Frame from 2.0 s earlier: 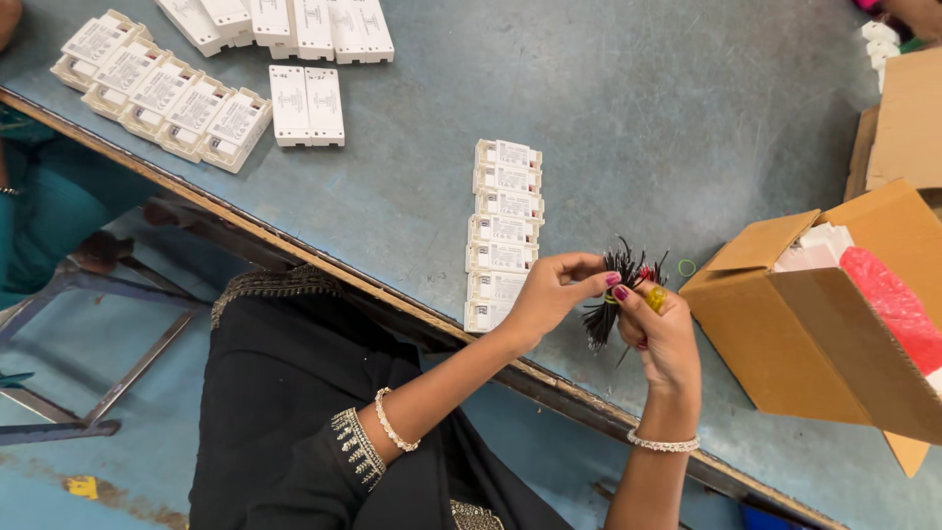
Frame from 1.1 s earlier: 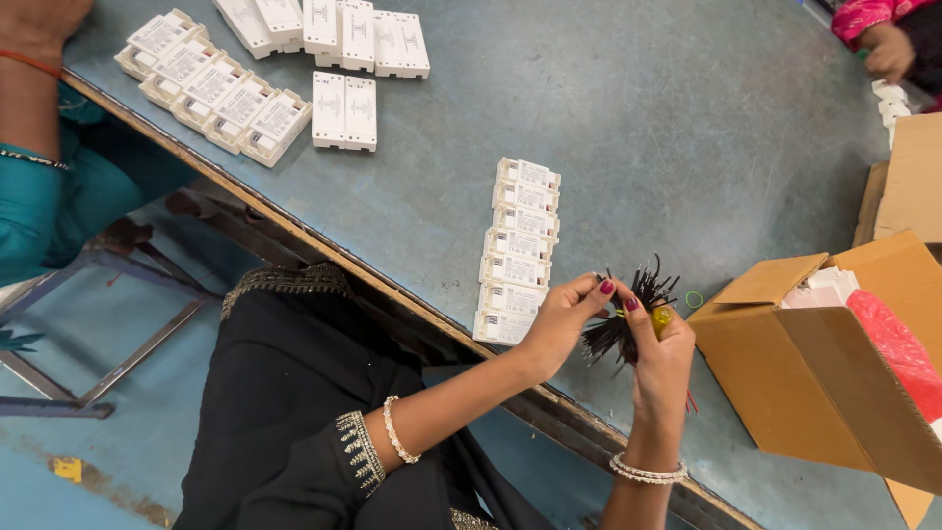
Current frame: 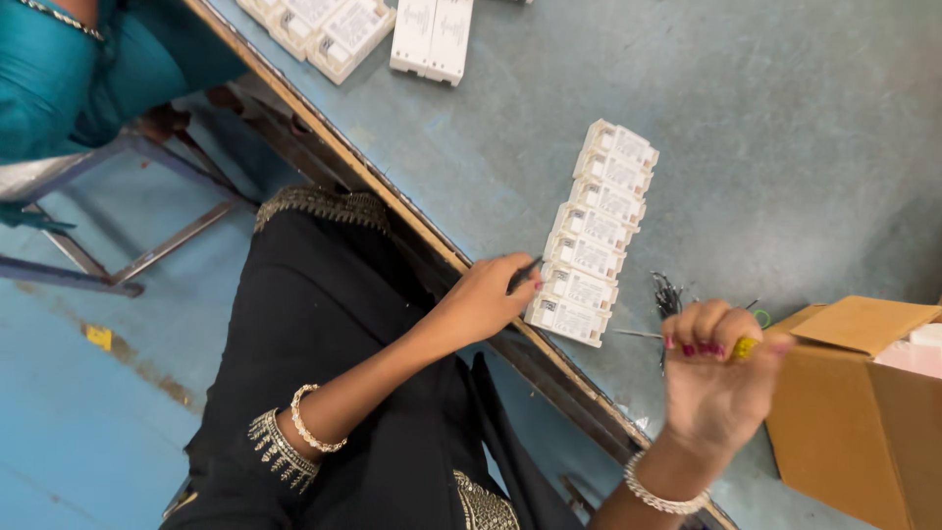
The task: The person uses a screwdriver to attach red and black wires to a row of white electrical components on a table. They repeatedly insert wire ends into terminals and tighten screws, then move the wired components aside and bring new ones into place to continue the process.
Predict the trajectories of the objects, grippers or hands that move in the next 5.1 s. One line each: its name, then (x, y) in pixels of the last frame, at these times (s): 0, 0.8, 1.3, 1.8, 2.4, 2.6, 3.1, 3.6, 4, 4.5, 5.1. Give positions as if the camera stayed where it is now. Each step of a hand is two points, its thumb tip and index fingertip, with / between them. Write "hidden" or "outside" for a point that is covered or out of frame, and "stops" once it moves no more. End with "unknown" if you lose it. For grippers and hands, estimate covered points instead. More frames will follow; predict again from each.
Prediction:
yellow-handled screwdriver: (689, 340) (635, 332) (622, 329) (616, 326) (612, 325) (611, 322) (608, 320) (628, 297) (612, 281) (604, 279) (603, 279)
small bunch of loose black wires: (523, 274) (528, 270) (539, 273) (547, 279) (548, 282) (552, 287) (549, 284) (515, 188) (549, 235) (533, 237) (536, 242)
left hand: (534, 284)/(528, 282) (528, 290)/(524, 287) (531, 294)/(522, 293) (536, 296)/(521, 297) (536, 295)/(524, 298) (533, 299)/(523, 299) (533, 297)/(524, 295) (512, 209)/(504, 213) (542, 243)/(531, 235) (534, 243)/(534, 243) (531, 260)/(525, 259)
right hand: (777, 333)/(718, 360) (692, 326)/(665, 364) (674, 326)/(660, 357) (665, 326)/(657, 357) (660, 320)/(650, 353) (657, 317)/(648, 351) (655, 312)/(645, 345) (685, 286)/(664, 323) (667, 260)/(652, 300) (653, 258)/(646, 298) (650, 256)/(647, 297)

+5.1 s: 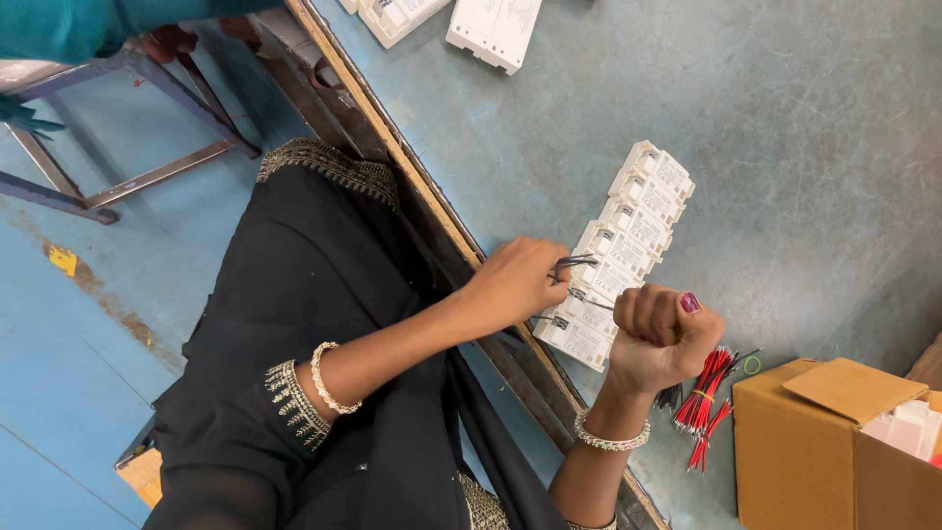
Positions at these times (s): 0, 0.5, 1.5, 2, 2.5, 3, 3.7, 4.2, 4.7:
yellow-handled screwdriver: (637, 317) (637, 316) (663, 285) (651, 281) (650, 281) (661, 270) (668, 240) (670, 239) (707, 244)
small bunch of loose black wires: (570, 264) (576, 265) (592, 230) (588, 233) (590, 235) (580, 205) (598, 189) (581, 190) (599, 189)
left hand: (561, 282)/(555, 279) (563, 286)/(558, 283) (590, 235)/(583, 233) (574, 258)/(566, 254) (575, 264)/(569, 258) (581, 212)/(573, 223) (593, 213)/(585, 209) (583, 228)/(579, 222) (614, 201)/(621, 213)
right hand: (694, 303)/(679, 342) (694, 303)/(677, 342) (734, 268)/(701, 305) (714, 261)/(691, 301) (714, 260)/(690, 302) (736, 248)/(705, 289) (733, 207)/(711, 253) (732, 205)/(711, 250) (729, 198)/(719, 234)

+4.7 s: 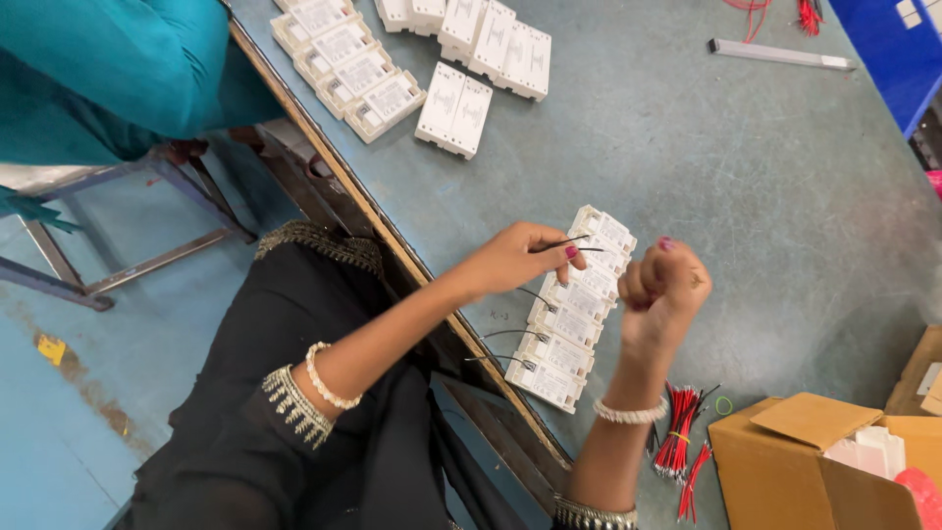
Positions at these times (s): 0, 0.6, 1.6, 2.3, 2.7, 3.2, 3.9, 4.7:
yellow-handled screwdriver: (651, 287) (656, 314) (627, 424) (627, 405) (614, 378) (667, 327) (635, 290) (633, 279)
small bunch of loose black wires: (559, 246) (600, 276) (561, 382) (571, 351) (557, 322) (571, 262) (556, 266) (562, 268)
left hand: (573, 255)/(580, 266) (588, 276)/(596, 284) (544, 359)/(524, 372) (564, 340)/(569, 347) (577, 352)/(575, 339) (584, 277)/(580, 273) (573, 281)/(568, 275) (573, 278)/(565, 269)
right hand: (662, 248)/(659, 278) (614, 284)/(614, 284) (593, 412)/(597, 435) (602, 377)/(589, 371) (598, 339)/(591, 344) (739, 285)/(705, 300) (695, 260)/(669, 302) (675, 251)/(661, 286)

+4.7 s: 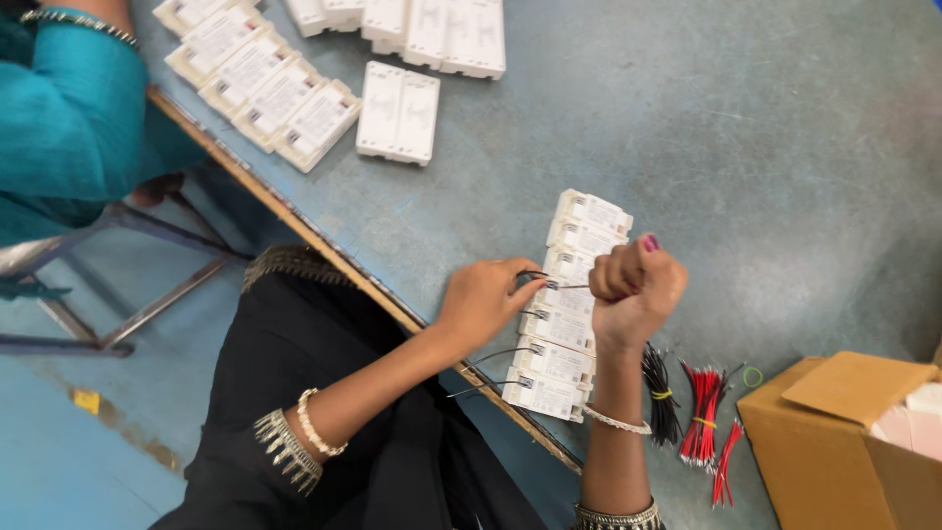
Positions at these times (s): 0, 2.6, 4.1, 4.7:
yellow-handled screwdriver: (608, 283) (600, 216) (541, 259) (543, 254)
small bunch of loose black wires: (530, 274) hidden (464, 242) (475, 250)
right hand: (653, 245)/(642, 285) (563, 194)/(539, 197) (612, 222)/(568, 251) (602, 217)/(571, 252)

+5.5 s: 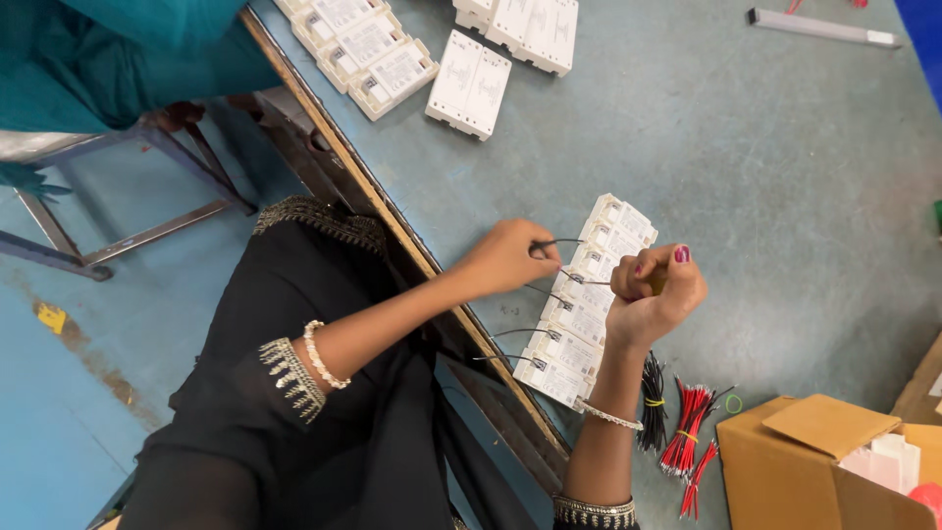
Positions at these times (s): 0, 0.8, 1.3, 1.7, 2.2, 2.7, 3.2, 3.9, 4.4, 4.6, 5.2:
yellow-handled screwdriver: (627, 283) (656, 255) (651, 255) (647, 251) stops
small bunch of loose black wires: (548, 244) (571, 228) (583, 206) (568, 229) (575, 227) (567, 220) (545, 194) (600, 171) (567, 208) stops
short black wire: (565, 272) (543, 263) stops
left hand: (558, 265)/(553, 261) (574, 232)/(566, 220) (581, 220)/(583, 208) (580, 237)/(573, 231) (575, 246)/(571, 241) (568, 235)/(565, 230) (538, 197)/(545, 194) (589, 180)/(598, 177) (577, 224)/(588, 223) (580, 235)/(582, 230) (571, 244)/(573, 239)
right hand: (688, 254)/(649, 279) (729, 223)/(687, 245) (727, 223)/(684, 244) (714, 218)/(672, 241) stops

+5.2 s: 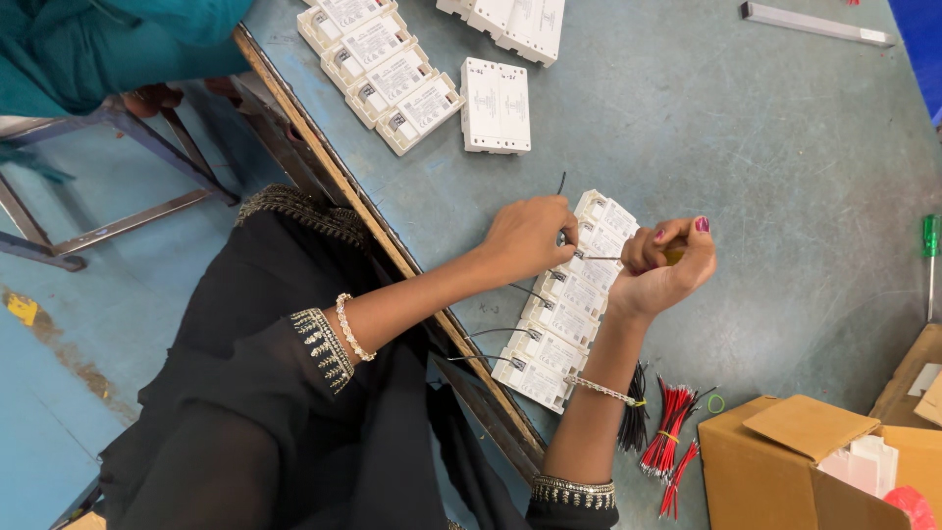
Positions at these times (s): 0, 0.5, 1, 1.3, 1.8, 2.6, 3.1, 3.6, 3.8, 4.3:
yellow-handled screwdriver: (637, 258) (636, 256) (637, 255) (638, 255) (637, 254) (637, 258) (640, 259) (645, 240) (643, 237) (638, 232)
small bunch of loose black wires: (561, 216) (555, 197) (554, 197) (558, 197) (558, 194) (542, 211) (556, 201) (581, 201) (593, 208) (582, 224)
left hand: (564, 251)/(565, 246) (569, 248)/(570, 246) (571, 246)/(575, 235) (568, 249)/(566, 245) (571, 249)/(570, 245) (526, 213)/(546, 220) (524, 227)/(534, 225) (572, 203)/(576, 197) (596, 213)/(591, 203) (577, 225)/(578, 220)
right hand: (705, 227)/(667, 249) (706, 227)/(666, 247) (707, 227)/(667, 247) (708, 227)/(669, 248) (703, 224)/(667, 246) (704, 226)/(666, 249) (714, 232)/(676, 250) (716, 207)/(677, 230) (707, 203)/(669, 225) (702, 194)/(665, 221)

